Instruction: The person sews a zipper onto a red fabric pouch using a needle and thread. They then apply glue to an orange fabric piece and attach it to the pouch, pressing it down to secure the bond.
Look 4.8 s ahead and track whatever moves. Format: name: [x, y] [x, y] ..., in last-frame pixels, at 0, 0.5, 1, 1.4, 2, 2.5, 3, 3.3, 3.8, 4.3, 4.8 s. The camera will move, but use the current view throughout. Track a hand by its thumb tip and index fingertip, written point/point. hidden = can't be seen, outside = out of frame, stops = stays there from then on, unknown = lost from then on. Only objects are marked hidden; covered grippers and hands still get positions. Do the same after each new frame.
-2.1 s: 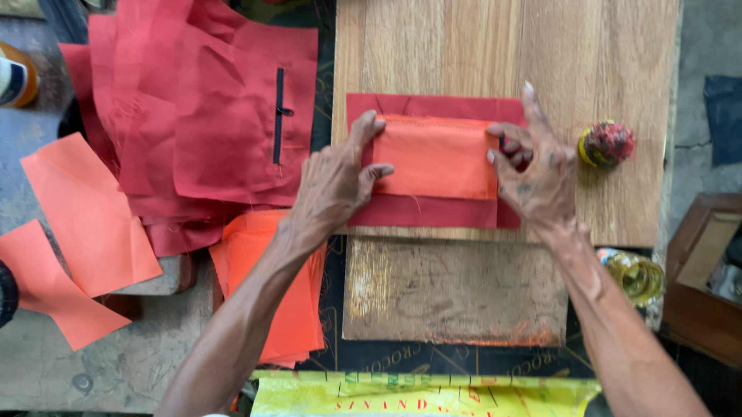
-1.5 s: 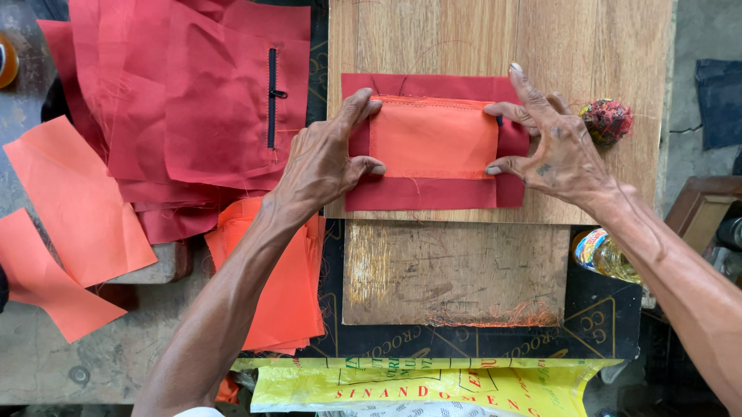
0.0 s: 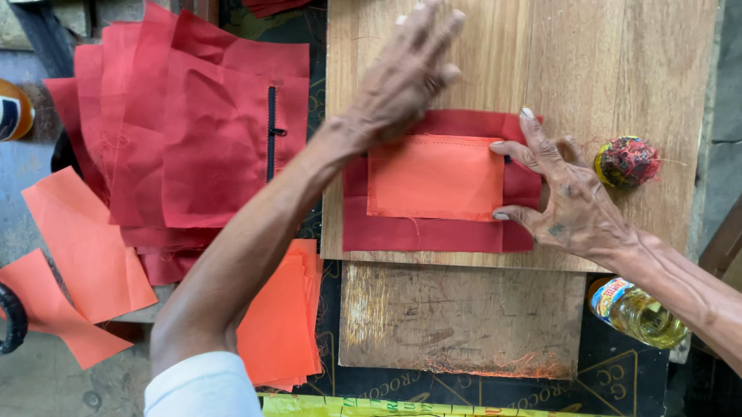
orange fabric piece: [436, 177] [438, 183] [441, 176] [436, 180] [435, 174] [439, 175] [445, 175] [455, 177] stops
left hand: [454, 66]/[449, 3] [497, 66]/[530, 8] [401, 185]/[392, 110] [392, 213]/[374, 118] [372, 236]/[351, 136] [373, 235]/[332, 127] [435, 158]/[420, 88] [447, 198]/[458, 136] [441, 196]/[453, 139] [449, 199]/[451, 130] [450, 198]/[451, 127]
right hand: [500, 220]/[530, 111] [494, 221]/[533, 112] [501, 222]/[541, 108] [499, 222]/[538, 112] [501, 219]/[536, 108] [502, 219]/[537, 108] [501, 216]/[534, 105] [499, 218]/[534, 106] [559, 100]/[607, 18] [540, 57]/[583, 9] [561, 98]/[608, 43]

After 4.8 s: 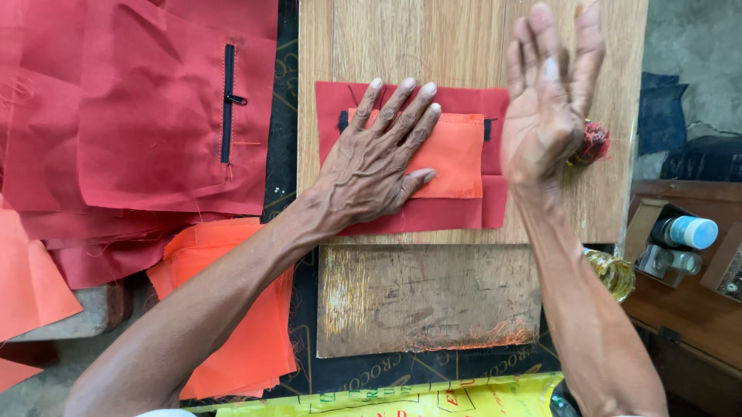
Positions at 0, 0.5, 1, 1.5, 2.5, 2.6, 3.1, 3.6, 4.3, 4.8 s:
orange fabric piece: [441, 154] [441, 149] [442, 151] [429, 150] [441, 153] [439, 150] [437, 148] [425, 152] [373, 142] [450, 139]
red fabric panel with zipper: [420, 213] [419, 209] [419, 210] [415, 208] [418, 213] [416, 210] [413, 208] [410, 214] [364, 206] [445, 206]
left hand: [434, 173]/[433, 99] [435, 171]/[435, 98] [433, 169]/[435, 96] [438, 169]/[439, 94] [434, 170]/[434, 97] [433, 170]/[433, 98] [428, 168]/[431, 94] [427, 173]/[428, 96] [469, 102]/[438, 36] [465, 99]/[433, 39]
right hand: [544, 69]/[581, 19] [512, 67]/[549, 20] [511, 101]/[553, 52] [466, 110]/[515, 61] [524, 30]/outside [554, 43]/outside [462, 175]/[491, 122] [472, 105]/[519, 68] [480, 103]/[533, 59] [483, 101]/[537, 52]

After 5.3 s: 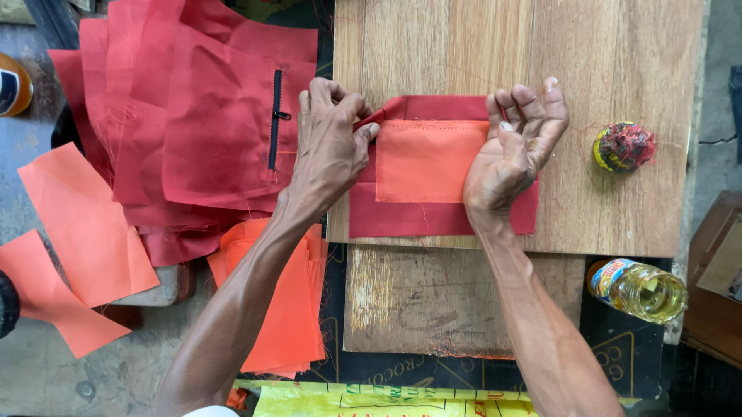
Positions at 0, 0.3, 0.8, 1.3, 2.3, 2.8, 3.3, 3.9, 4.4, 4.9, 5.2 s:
orange fabric piece: [430, 162] [430, 163] [441, 161] outside outside stops
red fabric panel with zipper: [438, 217] [438, 218] [440, 216] outside outside stops
red fabric panel with zipper: [238, 120] [238, 120] [238, 120] [238, 120] [238, 120] [238, 120] [250, 133] [255, 136] [406, 309] [453, 278] [460, 245]
left hand: [374, 127]/[364, 115] [393, 125]/[363, 86] [389, 108]/[366, 69] outside [512, 187]/[487, 104] [508, 357]/[447, 240] [252, 105]/[263, 90] [250, 76]/[249, 77] [336, 259]/[367, 252] [349, 219]/[378, 209] [389, 223]/[367, 177]
right hand: [505, 125]/[554, 85] [513, 128]/[555, 90] [606, 137]/[623, 95] [537, 199]/[557, 157] [552, 135]/[534, 108] [509, 229]/[468, 198] [506, 364]/[526, 297] [486, 354]/[499, 302] [579, 394]/[734, 330] [519, 250]/[595, 185] [527, 200]/[609, 155]

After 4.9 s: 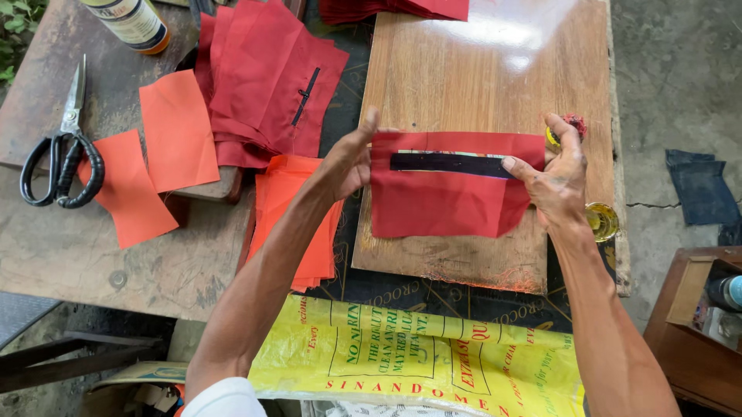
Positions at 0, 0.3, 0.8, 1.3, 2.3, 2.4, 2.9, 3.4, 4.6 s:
red fabric panel with zipper: [453, 183] [459, 169] [453, 163] [452, 155] [455, 158] [455, 155] [445, 141] [436, 132] [434, 137]
left hand: [383, 122]/[400, 138] [408, 145]/[395, 114] [433, 171]/[431, 160] [436, 170]/[435, 157] [430, 173]/[442, 153] [431, 174]/[443, 154] [430, 155]/[435, 136] [393, 105]/[395, 93] [295, 198]/[300, 196]
right hand: [500, 160]/[546, 111] [506, 146]/[554, 102] [467, 126]/[487, 82] [446, 94]/[491, 57] [428, 136]/[467, 58] [436, 97]/[482, 44] [475, 138]/[501, 94] [459, 148]/[495, 94] [498, 202]/[506, 187]

